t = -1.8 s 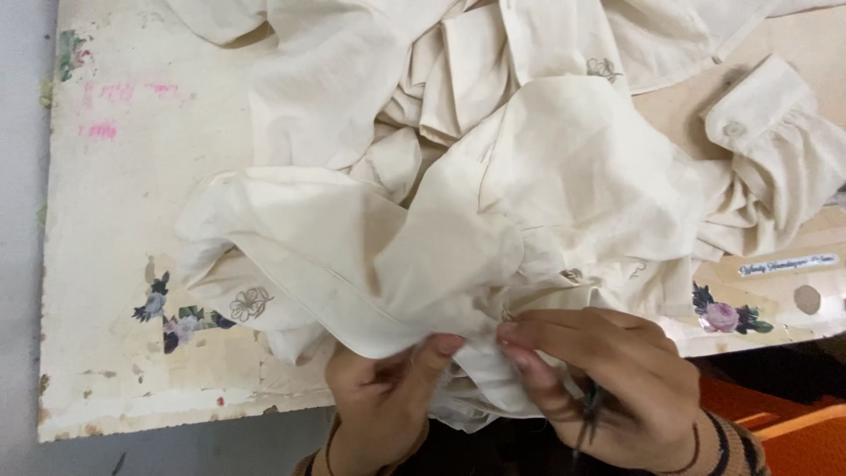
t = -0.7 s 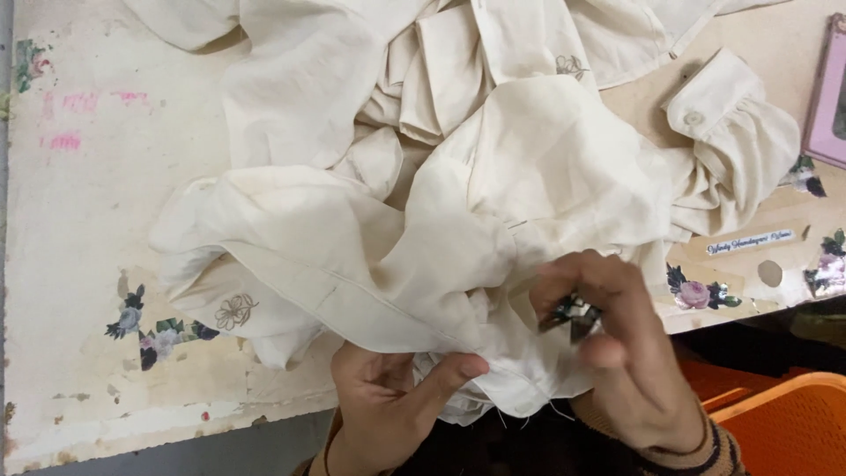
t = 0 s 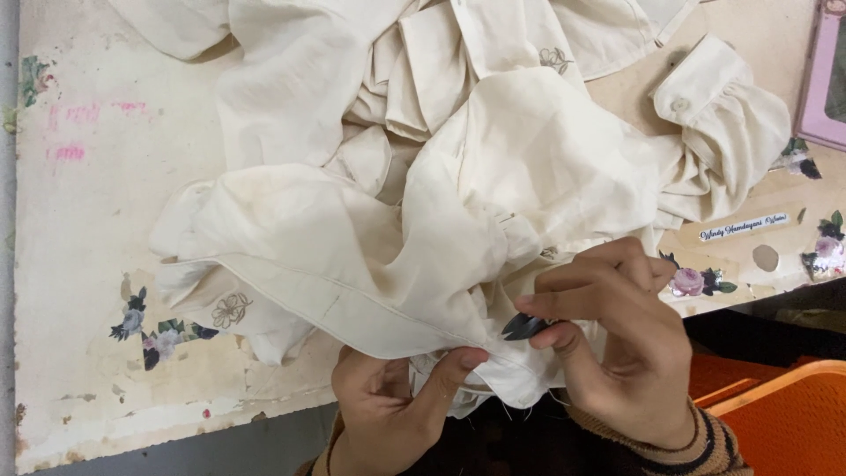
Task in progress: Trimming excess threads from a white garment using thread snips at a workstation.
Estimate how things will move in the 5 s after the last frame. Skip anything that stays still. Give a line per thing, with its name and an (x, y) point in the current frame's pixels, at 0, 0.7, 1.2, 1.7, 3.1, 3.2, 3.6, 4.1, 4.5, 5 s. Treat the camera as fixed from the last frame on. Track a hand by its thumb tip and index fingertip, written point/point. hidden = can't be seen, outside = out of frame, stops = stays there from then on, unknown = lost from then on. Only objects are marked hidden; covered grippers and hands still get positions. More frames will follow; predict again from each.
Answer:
white embroidered blouse: (449, 233) (440, 226) (433, 225) (430, 222) (419, 217) (421, 219) (418, 223) stops
teal thread snips: (529, 325) (606, 343) (602, 351) (614, 341) (583, 438) (580, 389) (575, 339) (530, 402) (600, 428) (587, 334)
left hand: (480, 352)/(457, 345) (463, 327)/(412, 271) (476, 323)/(426, 276) (456, 316)/(404, 265) (468, 319)/(401, 269) (475, 327)/(409, 273) (475, 330)/(408, 275) (466, 334)/(395, 277) (472, 330)/(404, 261) (467, 339)/(415, 281)
right hand: (534, 311)/(528, 310) (560, 358)/(567, 323) (570, 346)/(523, 355) (582, 354)/(560, 333) (530, 437)/(529, 375) (583, 423)/(568, 336) (533, 349)/(529, 330) (483, 333)/(503, 324) (516, 388)/(537, 379) (531, 347)/(528, 322)

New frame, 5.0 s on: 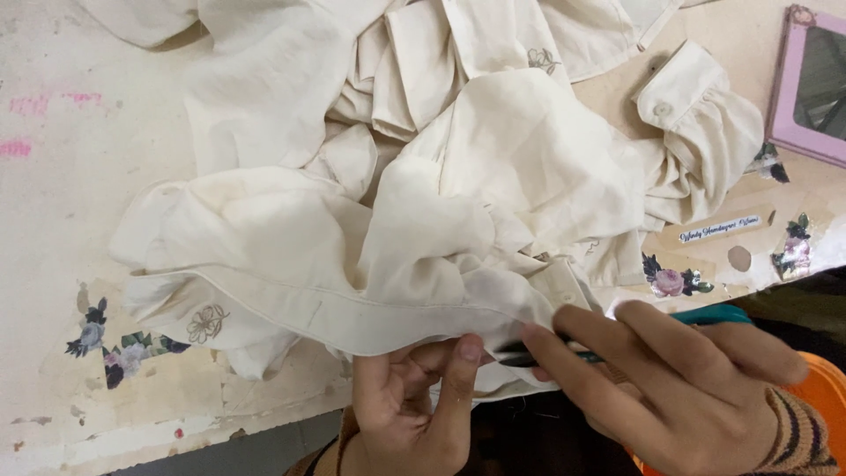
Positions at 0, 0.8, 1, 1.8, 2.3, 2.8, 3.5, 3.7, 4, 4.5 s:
white embroidered blouse: (423, 231) (430, 229) (437, 228) (444, 234) (450, 241) (472, 262) (450, 265) (454, 266) (449, 266) (578, 226)
teal thread snips: (601, 344) (690, 431) (713, 431) (594, 341) (726, 353) (742, 472) (693, 373) (764, 364) (644, 361) hidden
left hand: (477, 351)/(420, 291) (492, 346)/(371, 279) (514, 357)/(352, 281) (496, 347)/(303, 289) (458, 385)/(465, 435) (516, 373)/(513, 384) (509, 392)/(513, 399) (513, 391)/(513, 372) (490, 364)/(502, 366) (272, 252)/(326, 221)
right hand: (545, 358)/(540, 331) (588, 439)/(592, 430) (608, 405)/(632, 366) (594, 357)/(577, 328) (638, 312)/(623, 313) (593, 426)/(633, 370) (612, 385)/(631, 330) (613, 328)/(662, 281) (608, 319)/(609, 281) outside

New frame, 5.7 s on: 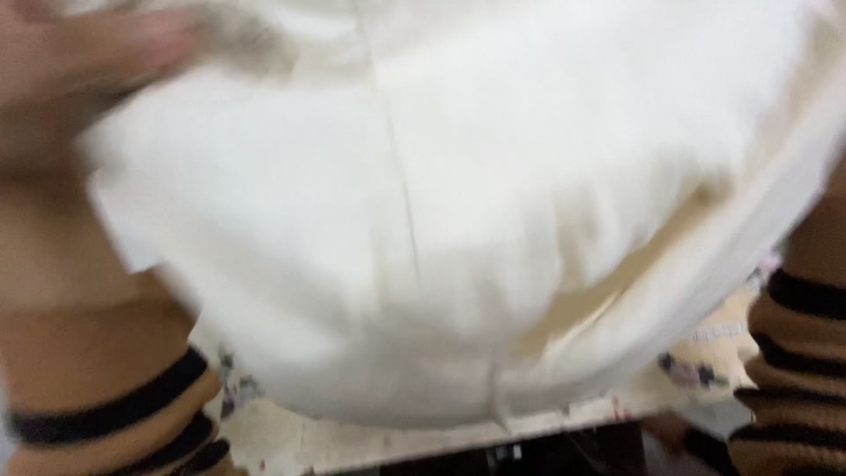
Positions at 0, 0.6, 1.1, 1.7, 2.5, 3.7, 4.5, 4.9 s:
white embroidered blouse: (463, 198) (507, 293) (507, 312) (513, 252) (497, 267) (501, 266) (507, 274) (504, 263)
teal thread snips: hidden (551, 206) (497, 279) (497, 328) (551, 294) (590, 313) (703, 370) (551, 332)
left hand: (166, 46)/(191, 40) (428, 254)/(445, 253) (450, 264)/(464, 263) (467, 329)/(447, 306) (467, 327)/(440, 299) (472, 338)/(428, 318) (465, 349)/(430, 329) (471, 347)/(440, 323)

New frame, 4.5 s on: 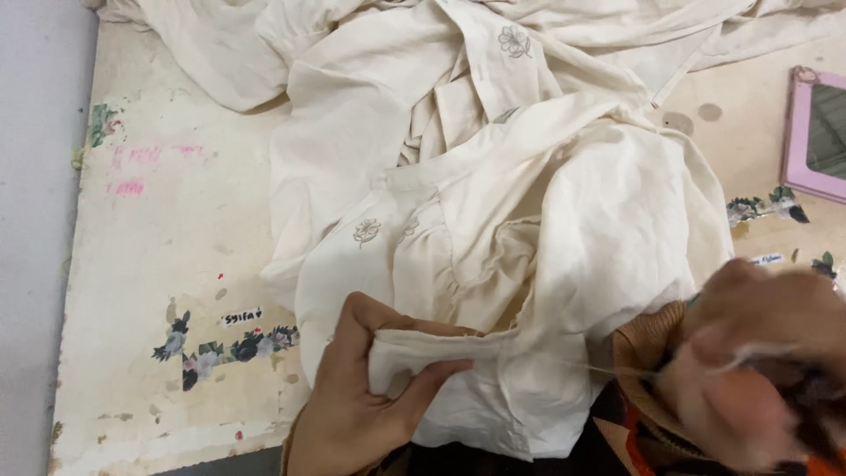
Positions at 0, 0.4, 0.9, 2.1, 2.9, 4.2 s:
teal thread snips: (793, 410) (583, 358) (550, 329) (602, 329) (590, 328) (621, 424)
left hand: (460, 364)/(412, 338) (469, 370)/(426, 350) (484, 366)/(429, 337) (451, 347)/(374, 336) (457, 344)/(386, 322) (414, 338)/(413, 356)
right hand: (704, 373)/(673, 356) (524, 391)/(523, 346) (530, 352)/(541, 310) (525, 356)/(532, 329) (578, 309)/(539, 270) (534, 363)/(544, 349)

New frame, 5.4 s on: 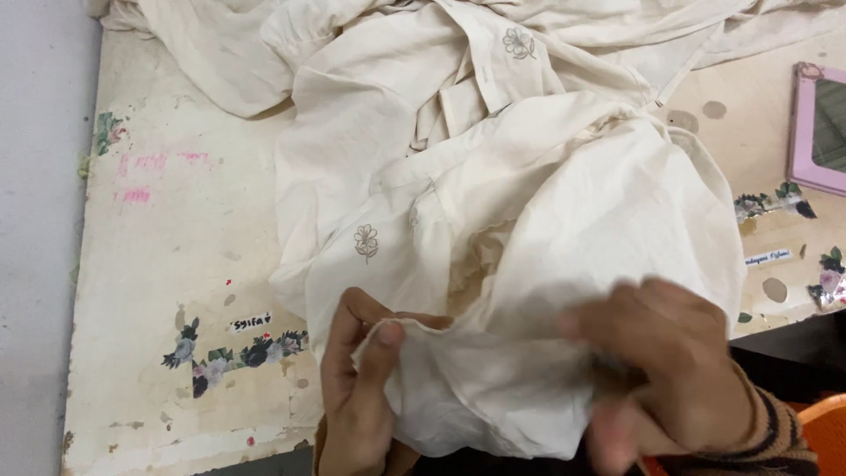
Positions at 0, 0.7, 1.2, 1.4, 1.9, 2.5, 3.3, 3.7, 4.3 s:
white embroidered blouse: (522, 258) (519, 258) (515, 257) (515, 257) (526, 260) (519, 257) (514, 264) (526, 249) (521, 277)
teal thread snips: (619, 374) (633, 346) (621, 349) (679, 331) hidden hidden (639, 357) (516, 311) (633, 363)
left hand: (393, 318)/(398, 337) (433, 337)/(435, 358) (438, 334)/(439, 358) (434, 331)/(433, 355) (441, 346)/(434, 367) (398, 333)/(400, 350) (404, 419)/(412, 399) (448, 363)/(427, 329) (489, 369)/(430, 344)
right hand: (582, 446)/(577, 337) (494, 369)/(525, 352) (518, 375)/(541, 371) (581, 388)/(575, 391) (536, 415)/(556, 385) (660, 333)/(608, 347) (612, 382)/(575, 339) (534, 309)/(497, 297) (570, 323)/(554, 313)

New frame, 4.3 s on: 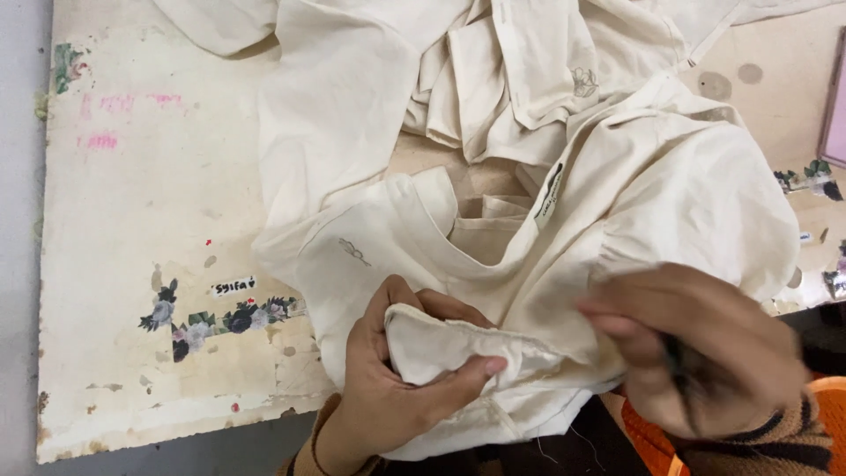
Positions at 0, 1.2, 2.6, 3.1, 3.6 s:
white embroidered blouse: (542, 264) (549, 256) (544, 263) (535, 255) (459, 282)
teal thread snips: (677, 377) hidden (734, 341) (642, 372) (731, 342)
left hand: (499, 367)/(433, 336) (408, 304)/(350, 319) (449, 332)/(388, 335) (386, 373)/(388, 391) (165, 278)/(143, 276)
right hand: (601, 324)/(582, 310) (805, 457)/(750, 428) (662, 378)/(650, 363) (595, 344)/(604, 366) (699, 299)/(678, 294)

